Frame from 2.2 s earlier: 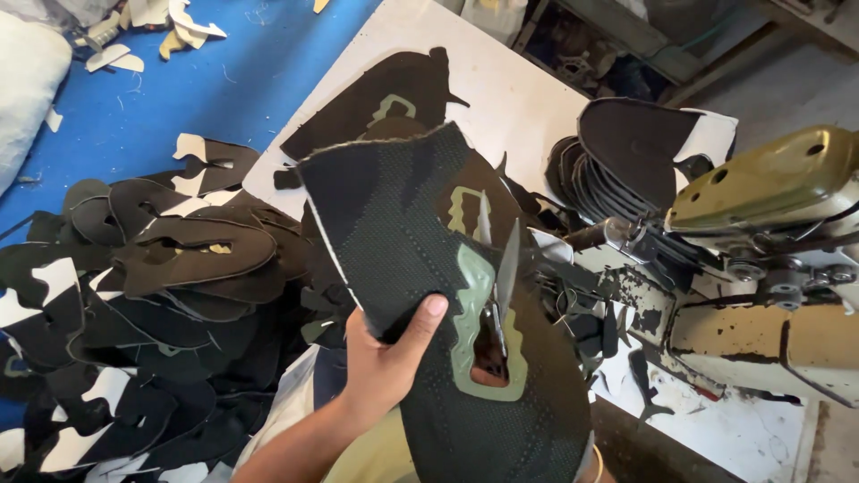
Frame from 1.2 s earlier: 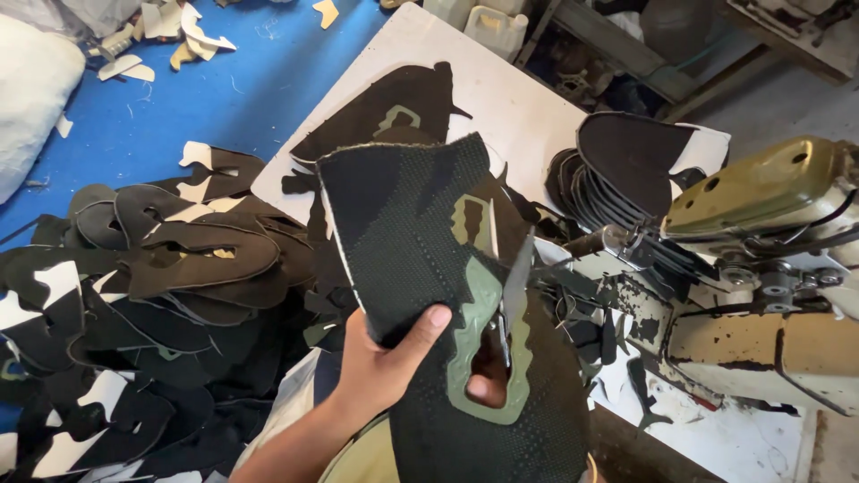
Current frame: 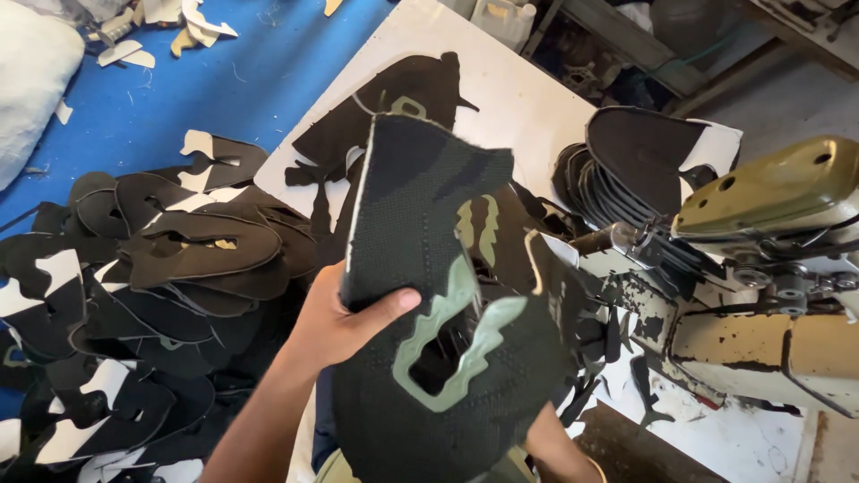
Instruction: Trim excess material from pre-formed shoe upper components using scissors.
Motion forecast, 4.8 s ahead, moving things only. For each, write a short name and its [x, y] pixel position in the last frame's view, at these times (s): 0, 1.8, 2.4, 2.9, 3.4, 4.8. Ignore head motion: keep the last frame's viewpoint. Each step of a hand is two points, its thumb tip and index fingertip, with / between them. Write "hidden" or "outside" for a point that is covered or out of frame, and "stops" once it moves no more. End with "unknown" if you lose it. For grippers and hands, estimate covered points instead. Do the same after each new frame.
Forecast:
metal scissors: [475, 306] hidden hidden [497, 454] [490, 347] [528, 321]
black shoe upper with green trim: [443, 315] [181, 227] stops
black shoe upper with green trim: [483, 225] [483, 225] [492, 220] [511, 208] [358, 288] [425, 146]
left hand: [407, 304]/[401, 288] [432, 217]/[400, 185] [444, 224]/[406, 162] [454, 236]/[436, 208] [314, 249]/[305, 218] [400, 205]/[393, 175]

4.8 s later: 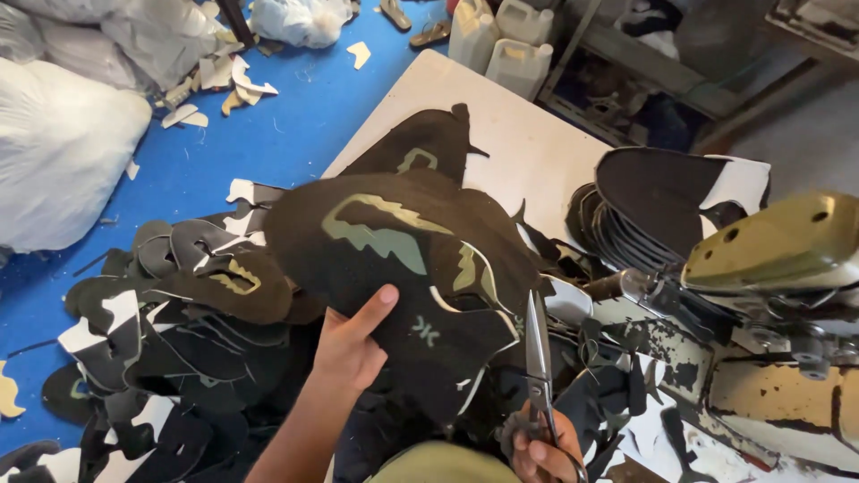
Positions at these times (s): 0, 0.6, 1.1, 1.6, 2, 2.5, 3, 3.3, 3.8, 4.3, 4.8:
metal scissors: [540, 389] [511, 444] [493, 395] [473, 341] [478, 349] [469, 347] [489, 344] [479, 355] [485, 358] [490, 360] [494, 363]
black shoe upper with green trim: [396, 262] [375, 257] [373, 273] [395, 280] [407, 276] [369, 270] [401, 281] [381, 275] [361, 275] [328, 273] [398, 283]
left hand: [391, 295]/[386, 264] [412, 327]/[409, 297] [410, 335]/[410, 317] [417, 350]/[418, 329] [412, 340]/[415, 316] [398, 336]/[401, 319] [416, 349]/[418, 329] [410, 347]/[413, 326] [402, 337]/[403, 318] [388, 333]/[389, 321] [417, 354]/[420, 337]
right hand: [534, 444]/[524, 437] [479, 437]/[466, 390] unknown

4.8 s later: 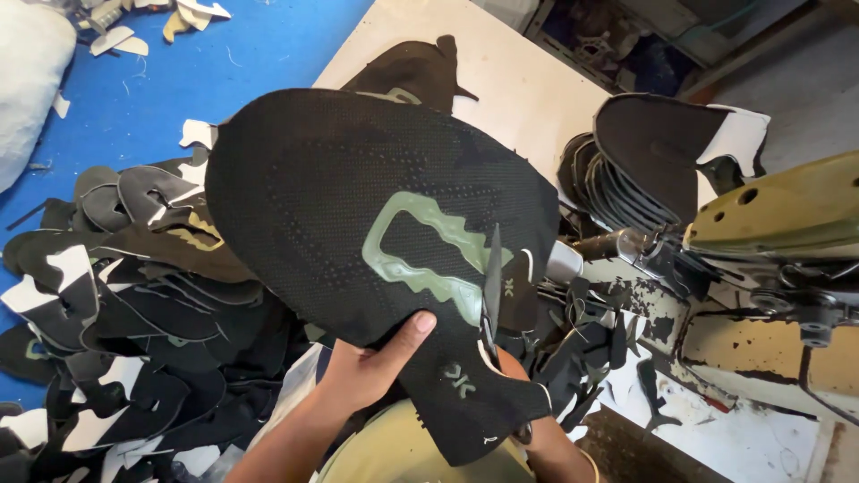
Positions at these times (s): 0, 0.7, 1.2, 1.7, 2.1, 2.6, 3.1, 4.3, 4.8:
metal scissors: [491, 322] [485, 338] [485, 357] [480, 359] [484, 362] [486, 367] [496, 357] [490, 348] [491, 343]
black shoe upper with green trim: [396, 241] [393, 240] [412, 244] [418, 254] [431, 266] [444, 279] [439, 277] [443, 291] [448, 290]
left hand: [423, 320]/[425, 302] [402, 306]/[407, 282] [397, 297]/[401, 272] [384, 278]/[381, 226] [403, 301]/[399, 246] [417, 319]/[418, 263] [423, 315]/[404, 262] [428, 315]/[420, 266] [422, 298]/[415, 253]
right hand: [467, 355]/[447, 343] [475, 391]/[449, 365] [481, 418]/[472, 408] [470, 414]/[488, 421] [474, 412]/[476, 406] [474, 419]/[484, 403] [483, 410]/[460, 392] [480, 405]/[464, 376] [491, 409]/[475, 395]

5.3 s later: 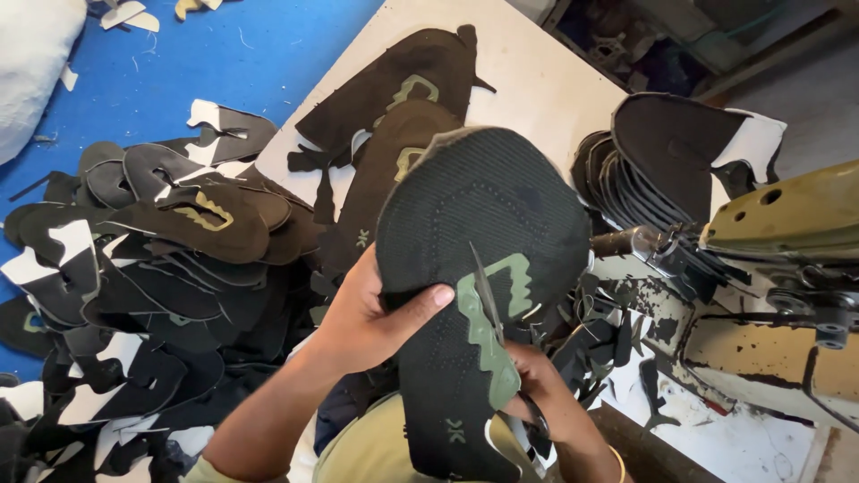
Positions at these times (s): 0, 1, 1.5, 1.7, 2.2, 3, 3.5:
metal scissors: [497, 329] [504, 303] [500, 294] [511, 283] [504, 293] hidden hidden
black shoe upper with green trim: [472, 284] [481, 268] [485, 287] [471, 290] [478, 295] [491, 314] [494, 305]
left hand: [443, 295]/[442, 252] [441, 280]/[439, 209] [449, 308]/[449, 257] [460, 325]/[455, 273] [433, 327]/[432, 265] [444, 328]/[454, 281] [441, 318]/[441, 271]
right hand: [489, 397]/[471, 360] [497, 363]/[469, 318] [496, 365]/[495, 296] [479, 382]/[476, 320] [474, 419]/[470, 393] unknown

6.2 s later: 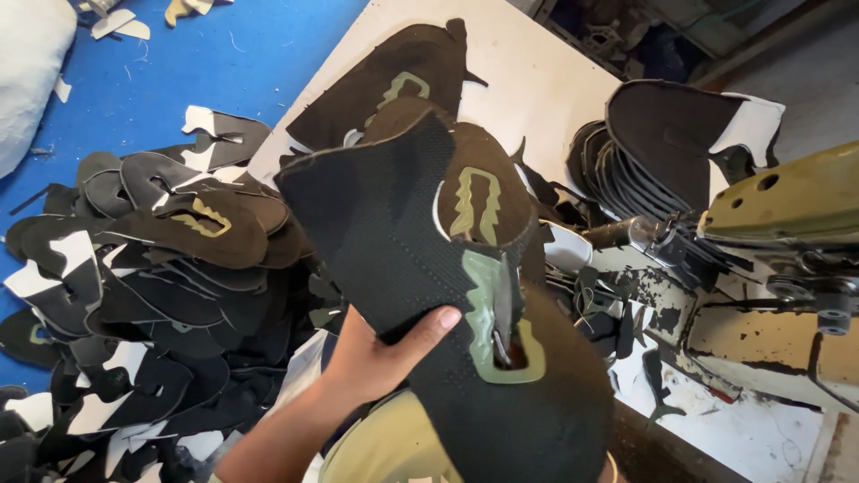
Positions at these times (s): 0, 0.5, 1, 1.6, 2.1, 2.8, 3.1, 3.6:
metal scissors: hidden hidden hidden [509, 312] [506, 318] [487, 296] [480, 286] [490, 254]
black shoe upper with green trim: [463, 322] [466, 316] [468, 322] [456, 329] [446, 336] [432, 333] [426, 328] [429, 337]
left hand: [450, 315]/[445, 280] [429, 296]/[441, 280] [446, 307]/[447, 289] [433, 282]/[431, 273] [419, 285]/[416, 282] [404, 282]/[400, 254] [398, 282]/[392, 254] [396, 301]/[394, 274]

